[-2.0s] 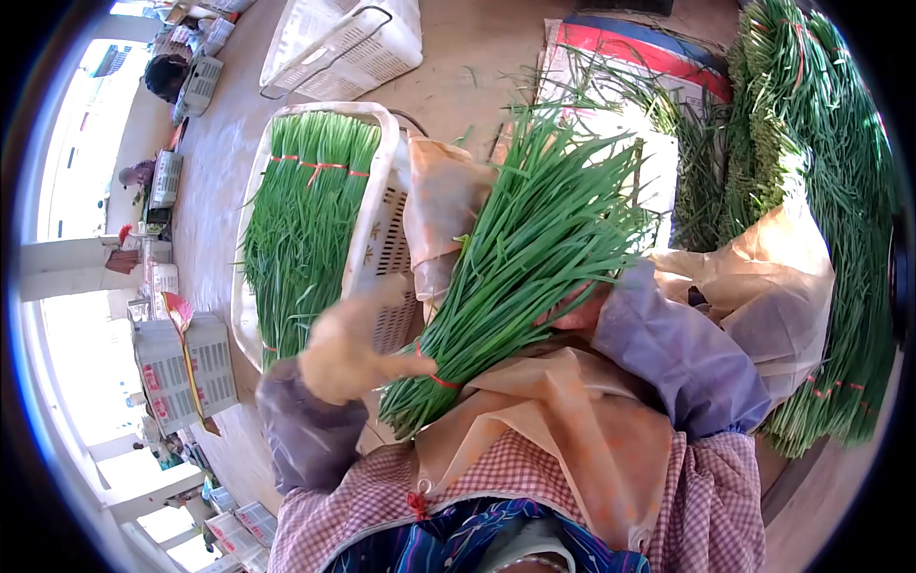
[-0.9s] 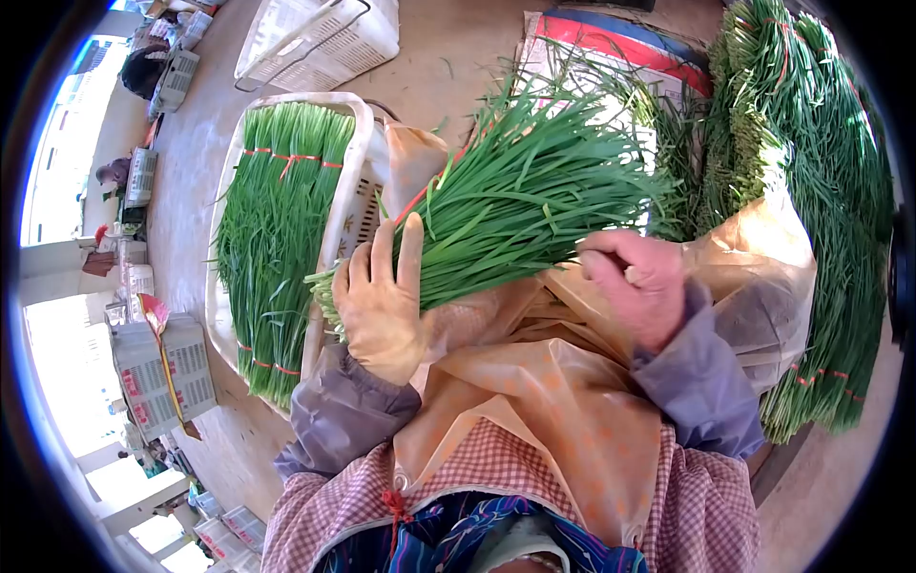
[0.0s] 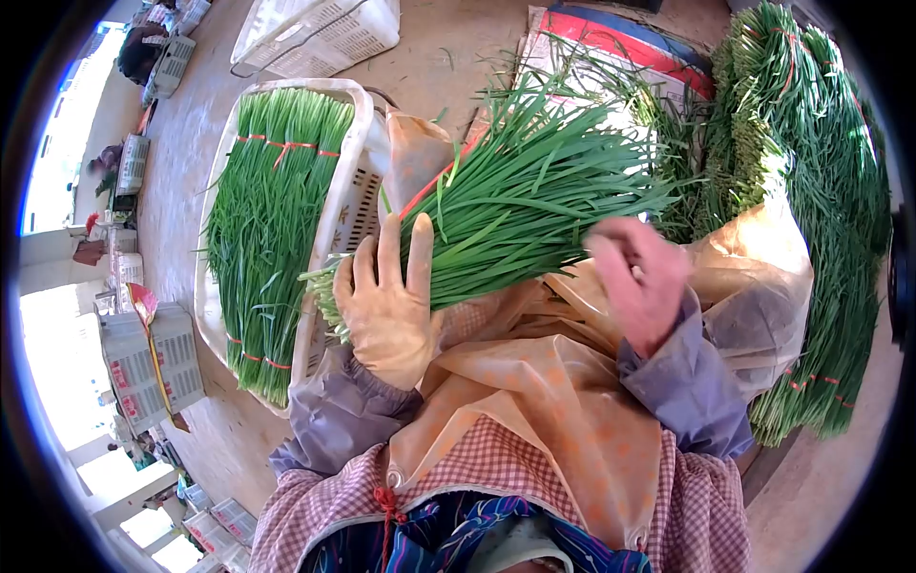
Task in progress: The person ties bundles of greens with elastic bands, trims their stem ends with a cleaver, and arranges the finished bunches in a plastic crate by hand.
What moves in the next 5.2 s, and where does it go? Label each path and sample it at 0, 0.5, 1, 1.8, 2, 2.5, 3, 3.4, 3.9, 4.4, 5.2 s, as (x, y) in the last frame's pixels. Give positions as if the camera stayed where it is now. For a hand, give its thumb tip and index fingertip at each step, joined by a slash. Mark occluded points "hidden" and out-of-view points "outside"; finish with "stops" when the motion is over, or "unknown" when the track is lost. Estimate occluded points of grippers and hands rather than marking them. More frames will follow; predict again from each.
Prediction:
bundle of green chives with red tie: (501, 215) (490, 223) (459, 265) (487, 234) (483, 244) (483, 235) (470, 235) (474, 236) (484, 242) (449, 238) (510, 253)
left hand: (435, 313)/(416, 215) (436, 314)/(416, 224) (443, 320)/(480, 275) (423, 338)/(404, 256) (399, 360)/(373, 260) (429, 214)/(431, 176) (429, 214)/(425, 174) (430, 213)/(430, 176) (447, 222)/(438, 184) (426, 215)/(417, 168) (421, 367)/(395, 264)
right hand: (599, 243)/(602, 240) (670, 215)/(673, 211) (504, 260)/(470, 241) (555, 284)/(540, 221) (553, 279)/(518, 242) (650, 230)/(642, 216) (513, 289)/(500, 264) (529, 234)/(535, 204) (613, 164)/(613, 168) (508, 319)/(503, 225) (506, 287)/(506, 253)

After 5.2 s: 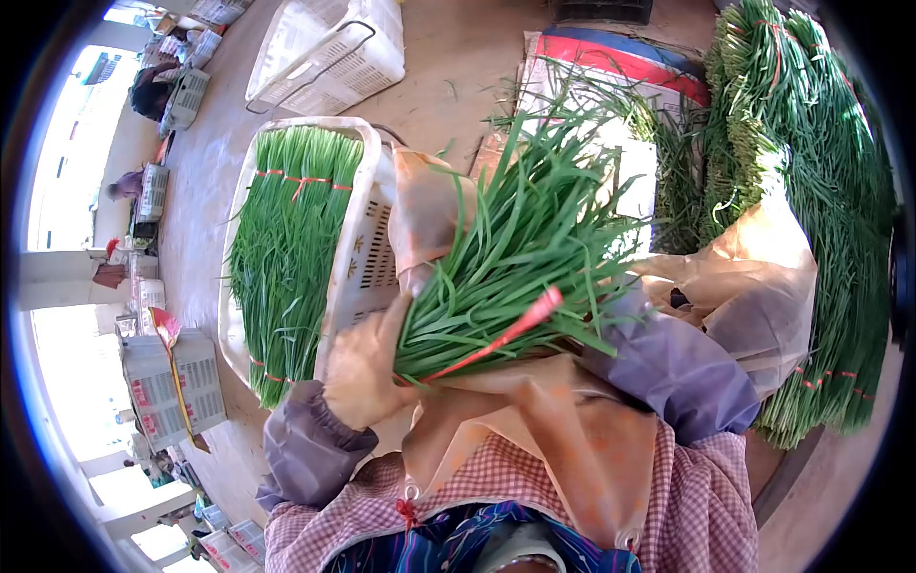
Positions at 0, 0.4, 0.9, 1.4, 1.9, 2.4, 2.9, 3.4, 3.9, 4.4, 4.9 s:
bundle of green chives with red tie: (508, 272) (507, 248) (497, 242) (493, 243) (476, 252) (469, 259) (425, 247) (458, 184) (513, 144) (515, 226) (494, 192)
steel cleaver: (638, 179) (638, 179) (638, 179) (638, 179) (638, 179) (638, 179) (638, 179) (638, 179) (638, 179) (636, 175) (629, 142)
left hand: (428, 380)/(402, 286) (407, 329)/(396, 241) (407, 320)/(406, 237) (422, 311)/(393, 228) (423, 311)/(393, 230) (404, 306)/(400, 231) (429, 418)/(429, 387) (459, 231)/(454, 155) (546, 124)/(555, 94) (551, 209)/(539, 170) (561, 192)/(551, 148)
right hand: (507, 305)/(506, 273) (649, 197)/(647, 178) (494, 281)/(443, 244) (619, 228)/(616, 212) (543, 225)/(539, 208) (627, 164)/(621, 158) (488, 285)/(475, 201) (490, 285)/(497, 198) (546, 144)/(503, 145) (642, 235)/(655, 222) (624, 192)/(624, 194)

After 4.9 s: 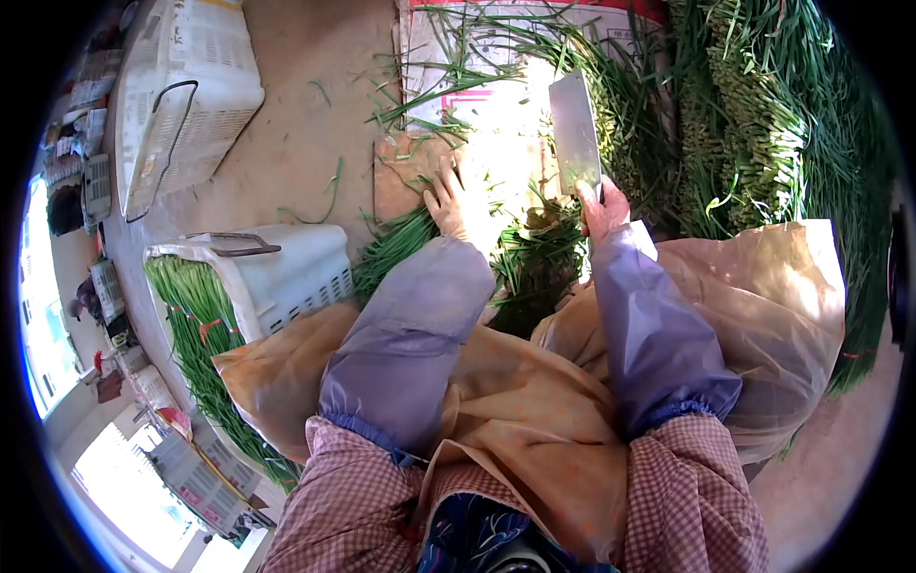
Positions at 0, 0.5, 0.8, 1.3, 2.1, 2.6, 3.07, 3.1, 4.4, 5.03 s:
bundle of green chives with red tie: (404, 236) (466, 184) (471, 181) (479, 183) (473, 171) (443, 181) (460, 232) (457, 247) (413, 490) (430, 482)
steel cleaver: (574, 135) (498, 169) (493, 172) (479, 155) (465, 144) (575, 143) stops
left hand: (490, 200)/(460, 151) (483, 202)/(444, 168) (483, 199)/(450, 173) (483, 201)/(452, 174) (477, 196)/(471, 189) (460, 218)/(424, 163) (501, 273)/(436, 147) (504, 310)/(432, 164) (386, 535)/(407, 403) (405, 529)/(430, 399)
right hand: (576, 187)/(576, 187) (538, 225)/(545, 220) (535, 223)/(544, 222) (538, 212)/(538, 201) (509, 188)/(515, 180) (585, 194)/(603, 178) (471, 290)/(494, 165) (466, 311)/(490, 174) (585, 535)/(596, 495) outside

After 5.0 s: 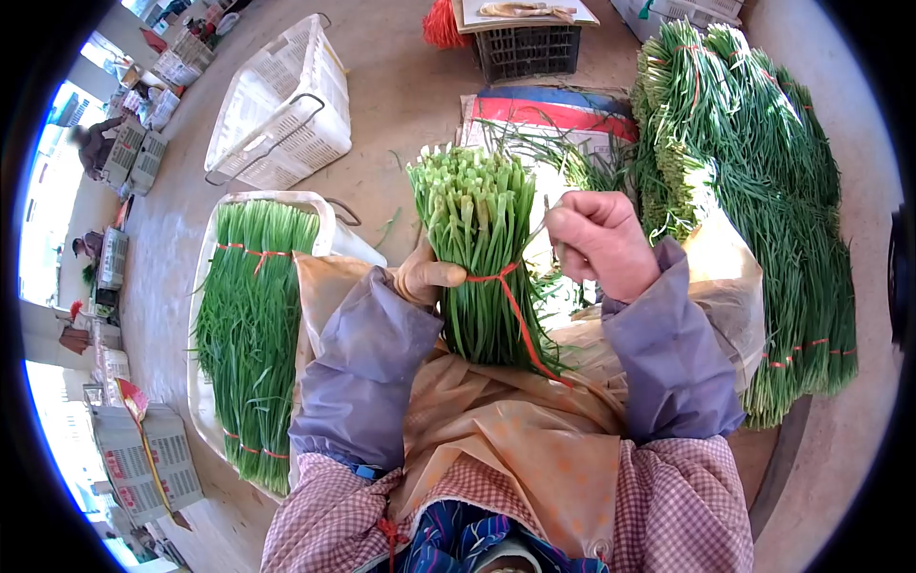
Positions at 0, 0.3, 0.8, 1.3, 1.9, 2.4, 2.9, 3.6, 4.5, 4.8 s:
bundle of green chives with red tie: (482, 258) (479, 258) (487, 254) (487, 247) (500, 250) (503, 250) (508, 242) (505, 224) (521, 227) (503, 218)
left hand: (461, 279)/(492, 212) (461, 277)/(489, 208) (469, 267)/(501, 215) (491, 257)/(501, 211) (504, 266)/(514, 220) (516, 269)/(517, 205) (532, 270)/(520, 217) (523, 248)/(483, 211) (517, 254)/(486, 214) (473, 215)/(493, 197)
right hand: (559, 211)/(566, 239) (596, 234)/(588, 220) (615, 224)/(629, 255) (511, 208)/(524, 208) (537, 226)/(534, 202) (629, 216)/(624, 233) (556, 217)/(562, 207) (544, 192)/(547, 185) (607, 167)/(594, 164) (560, 271)/(566, 209)

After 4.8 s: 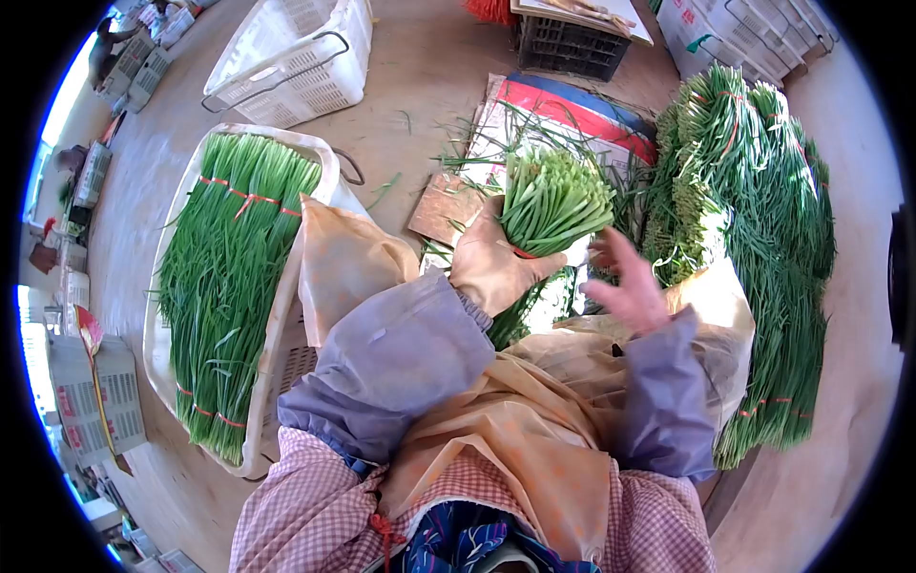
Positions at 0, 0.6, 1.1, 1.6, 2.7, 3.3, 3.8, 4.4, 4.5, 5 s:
bundle of green chives with red tie: (547, 222) (542, 257) (531, 263) (550, 258) (546, 250) (548, 230) (546, 219) (553, 223) (555, 227) (563, 248)
left hand: (522, 213)/(535, 195) (529, 318)/(560, 218) (560, 305)/(562, 217) (563, 300)/(571, 224) (565, 284)/(536, 222) (565, 275)/(521, 213) (565, 266)/(523, 207) (566, 274)/(522, 196) (556, 258)/(536, 195) (566, 294)/(534, 208)
right hand: (580, 286)/(598, 225) (544, 330)/(532, 246) (574, 238)/(581, 203) (709, 166)/(704, 154) (732, 195)/(729, 182) (554, 271)/(567, 274) (570, 297)/(585, 298) (594, 350)/(577, 343) (679, 236)/(657, 230) (794, 194)/(777, 218)

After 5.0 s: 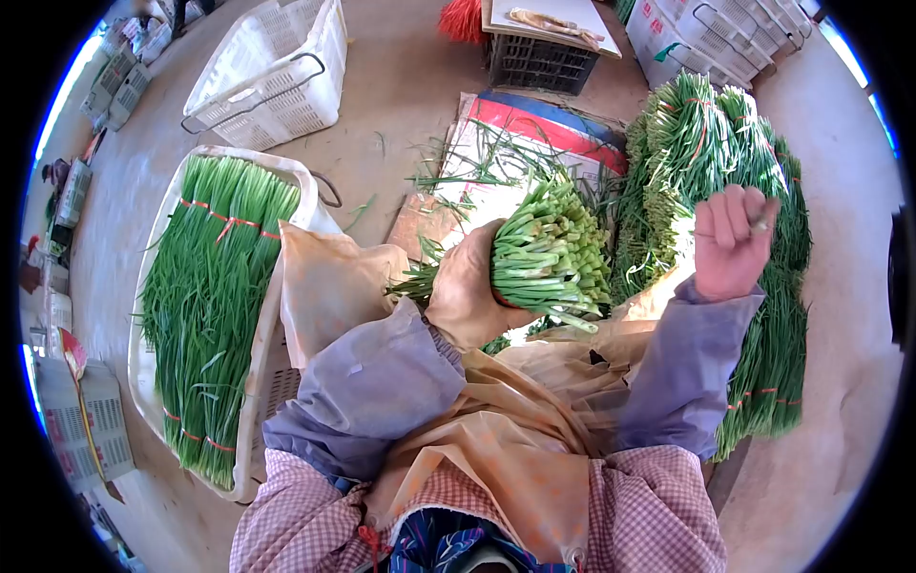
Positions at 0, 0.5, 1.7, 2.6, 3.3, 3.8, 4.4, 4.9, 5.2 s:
bundle of green chives with red tie: (537, 261) (543, 270) (553, 255) (105, 248) (155, 378) (163, 373) stops
left hand: (542, 304)/(507, 224) (525, 309)/(511, 234) (530, 248)/(563, 241) (152, 379)/(147, 381) (172, 382)/(162, 384) (157, 390)/(148, 389) (152, 407)/(154, 413) (152, 454)/(152, 456) (183, 460)/(181, 448)
right hand: (758, 193)/(742, 217) (572, 251)/(574, 239) (575, 307)/(576, 251) (130, 238)/(79, 214) (163, 376)/(144, 374) (179, 368)/(152, 361) stops

